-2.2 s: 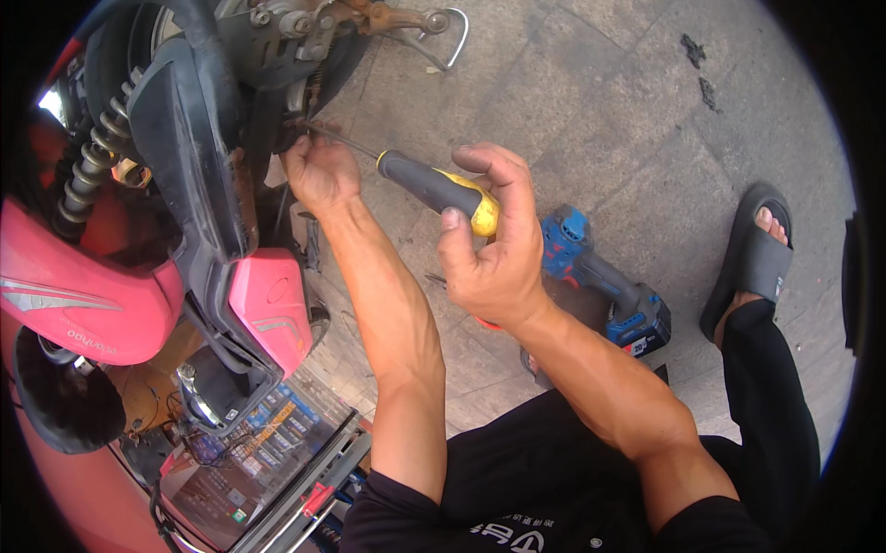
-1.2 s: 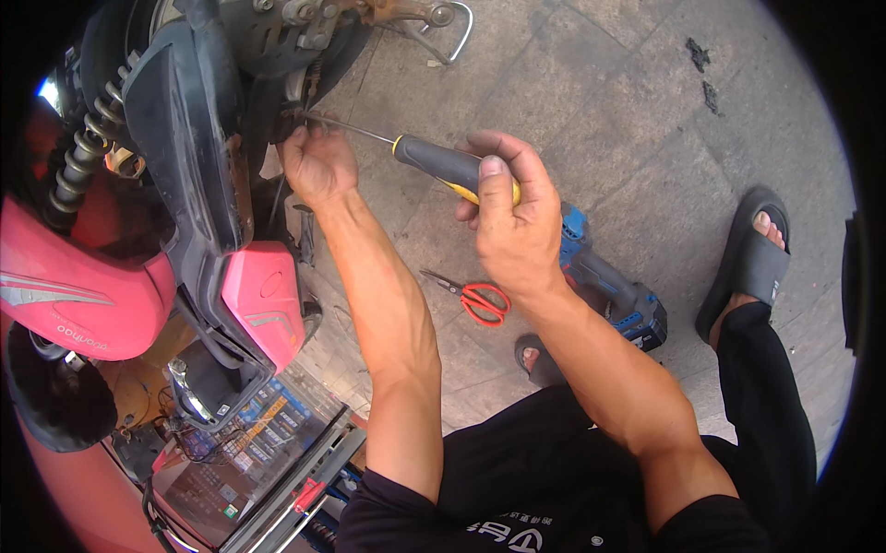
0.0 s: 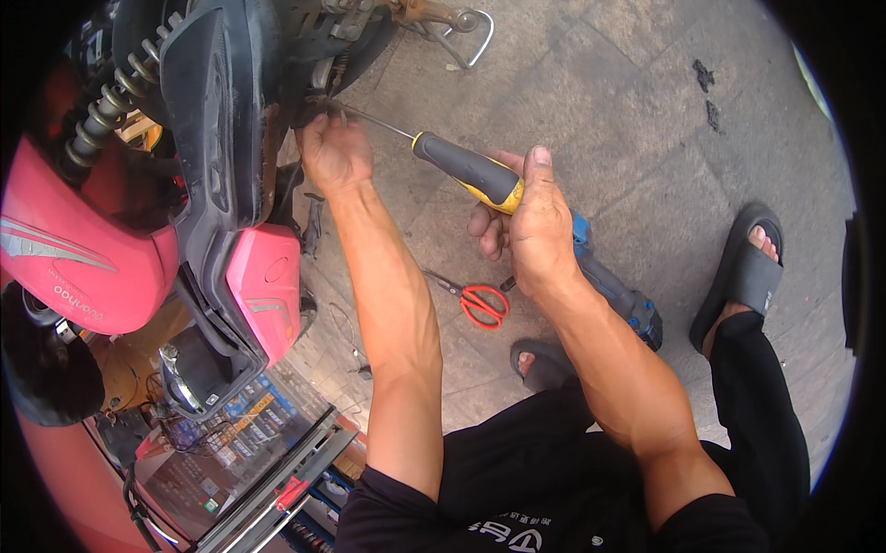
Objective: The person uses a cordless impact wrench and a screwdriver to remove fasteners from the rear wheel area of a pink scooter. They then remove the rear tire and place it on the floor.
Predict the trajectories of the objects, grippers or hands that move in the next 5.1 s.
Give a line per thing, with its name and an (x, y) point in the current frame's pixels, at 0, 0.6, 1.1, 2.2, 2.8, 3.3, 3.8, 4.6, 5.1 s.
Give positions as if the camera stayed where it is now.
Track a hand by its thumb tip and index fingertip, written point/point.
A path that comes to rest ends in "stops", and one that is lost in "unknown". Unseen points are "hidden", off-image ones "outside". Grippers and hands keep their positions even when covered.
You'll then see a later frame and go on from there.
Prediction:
screwdriver with grey and yellow handle: (436, 151) (431, 160) (603, 146) (536, 172) (536, 172) (536, 172) (536, 172) (596, 173) (398, 181)
black brake cable: (292, 182) (292, 183) hidden hidden (320, 131) (319, 130) (321, 127) (316, 146) (320, 119)
left hand: (317, 118)/(304, 103) (319, 116)/(307, 103) (327, 114)/(310, 102) (288, 129)/(317, 118) (277, 146)/(312, 127) (276, 137)/(313, 95) (281, 143)/(314, 96) (364, 157)/(374, 147) (307, 143)/(304, 110)
right hand: (485, 171)/(482, 166) (482, 215)/(473, 162) (653, 166)/(639, 129) (325, 90)/(330, 116) (324, 95)/(327, 114) (336, 102)/(341, 122) (423, 137)/(432, 146) (611, 184)/(619, 158) (459, 176)/(451, 144)

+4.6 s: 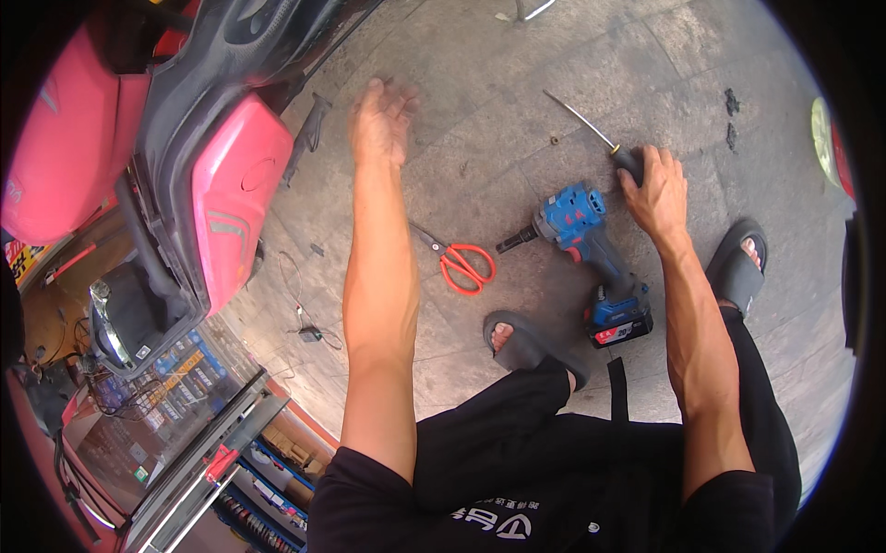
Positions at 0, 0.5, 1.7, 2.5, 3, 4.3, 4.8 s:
screwdriver with grey and yellow handle: (619, 153) (525, 66) (514, 56) (520, 54) (530, 48) stops
black brake cable: (325, 58) (353, 22) (342, 30) (341, 25) (316, 83) (325, 81) (332, 82)
left hand: (379, 80)/(387, 75) (340, 35)/(343, 4) (313, 9)/outside outside (346, 27)/(362, 6) (371, 14)/outside (385, 14)/(398, 7)
right hand: (627, 169)/(638, 148) (524, 107)/(516, 75) (526, 91)/(487, 71) (548, 83)/(492, 71) (530, 90)/(497, 74) (553, 71)/(512, 65) (564, 61)/(519, 56)

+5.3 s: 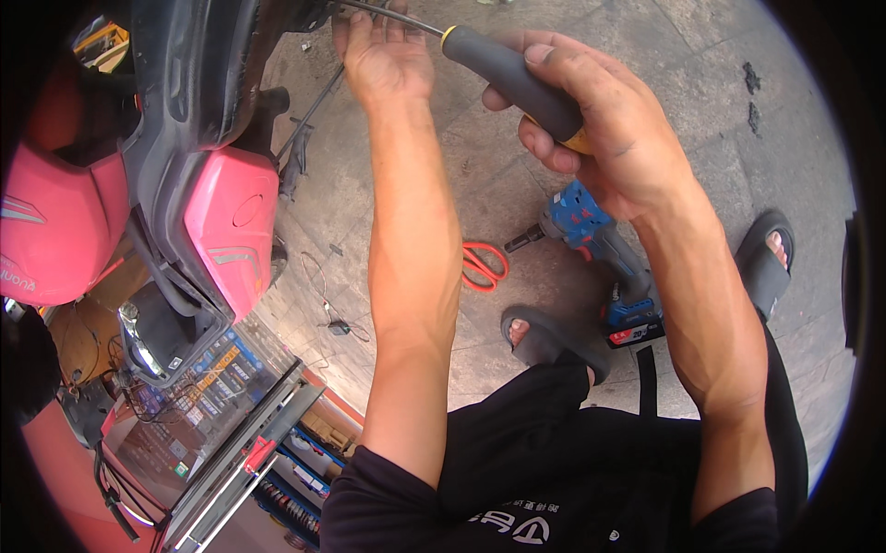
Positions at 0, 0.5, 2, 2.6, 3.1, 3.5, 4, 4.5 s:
screwdriver with grey and yellow handle: (468, 48) (467, 50) (471, 61) (498, 66) (509, 64) (565, 71) (576, 89) (604, 99)
black brake cable: (320, 97) (317, 92) (285, 138) stops
left hand: (355, 19)/(362, 5) (342, 20)/(354, 3) (292, 30)/(297, 11) (275, 35)/outside (280, 32)/outside (301, 14)/(297, 13) (299, 17)/(297, 14) (310, 13)/(297, 10)
right hand: (535, 49)/(489, 46) (535, 52)/(489, 50) (520, 80)/(495, 58) (555, 87)/(525, 72) (565, 87)/(535, 73) (602, 93)/(588, 71) (609, 108)/(599, 79) (623, 109)/(611, 77)

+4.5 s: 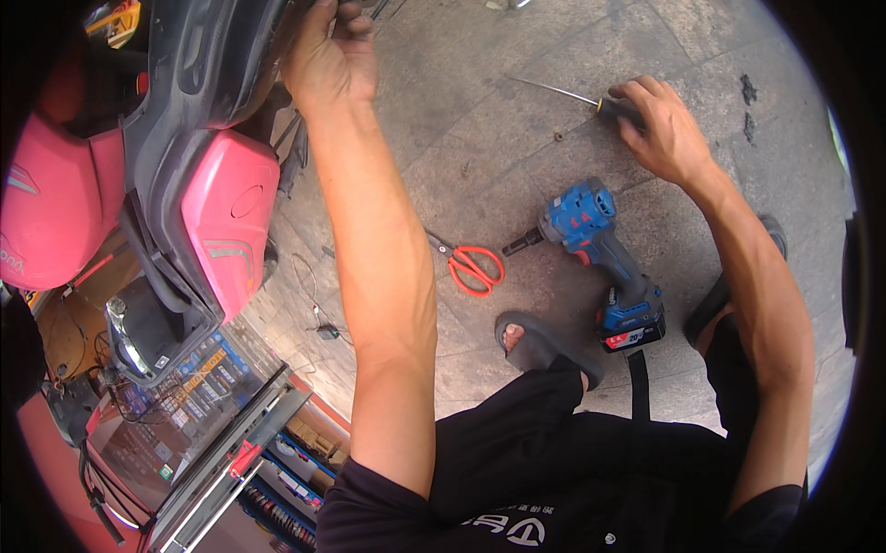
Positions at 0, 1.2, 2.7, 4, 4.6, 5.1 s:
left hand: (322, 6)/(309, 3) (313, 15)/(311, 8) (288, 37)/(308, 2) (303, 23)/(316, 13) (303, 21)/(320, 2) (310, 15)/outside
right hand: (624, 117)/(612, 86) outside (340, 5)/(351, 9) (322, 15)/(342, 26) (328, 14)/(348, 18) (322, 21)/(342, 13)

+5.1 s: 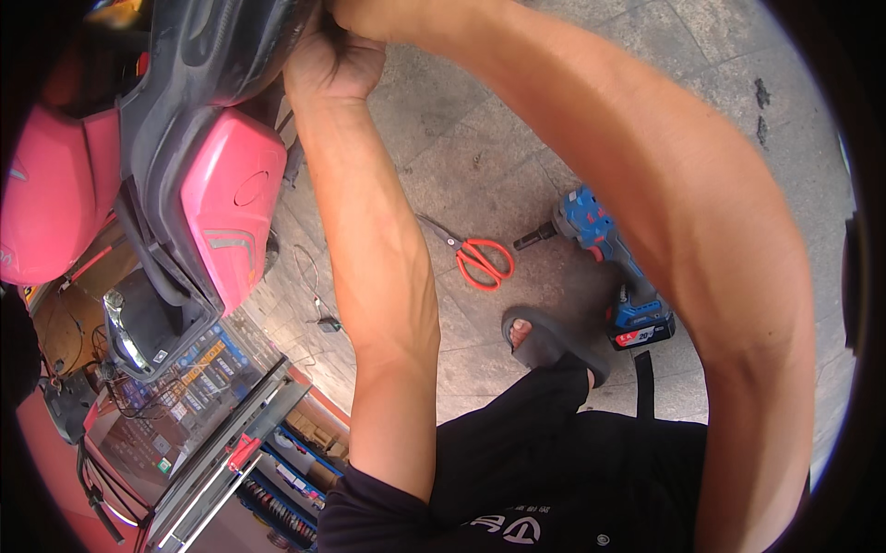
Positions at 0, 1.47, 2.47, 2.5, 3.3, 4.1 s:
left hand: outside (431, 28)/(399, 20) (467, 24)/(443, 31) (457, 20)/(442, 27) (265, 77)/(365, 44) (295, 37)/(379, 31)
right hand: (334, 3)/outside outside outside outside unknown

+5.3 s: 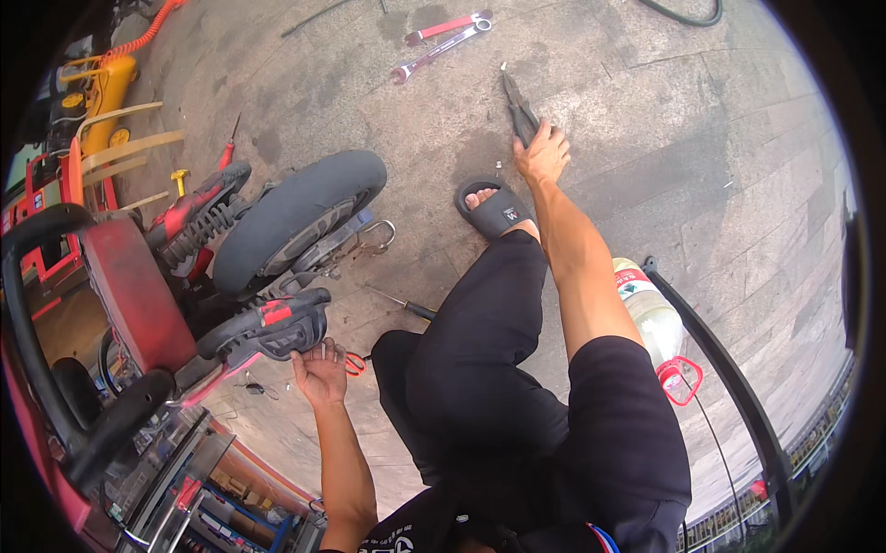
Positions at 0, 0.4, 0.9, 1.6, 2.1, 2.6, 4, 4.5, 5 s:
left hand: (289, 353)/(306, 342) (294, 374)/(310, 367) (317, 372)/(327, 366) (425, 441)/(443, 441) (729, 407)/(721, 400) (720, 325)/(720, 299) (392, 298)/(395, 295) (351, 295)/(358, 282) (342, 295)/(361, 279)
right hand: (520, 141)/(535, 125) (505, 192)/(499, 190) (556, 164)/(558, 160) outside outside outside (289, 57)/(293, 59) (270, 189)/(282, 185) (287, 196)/(280, 187)

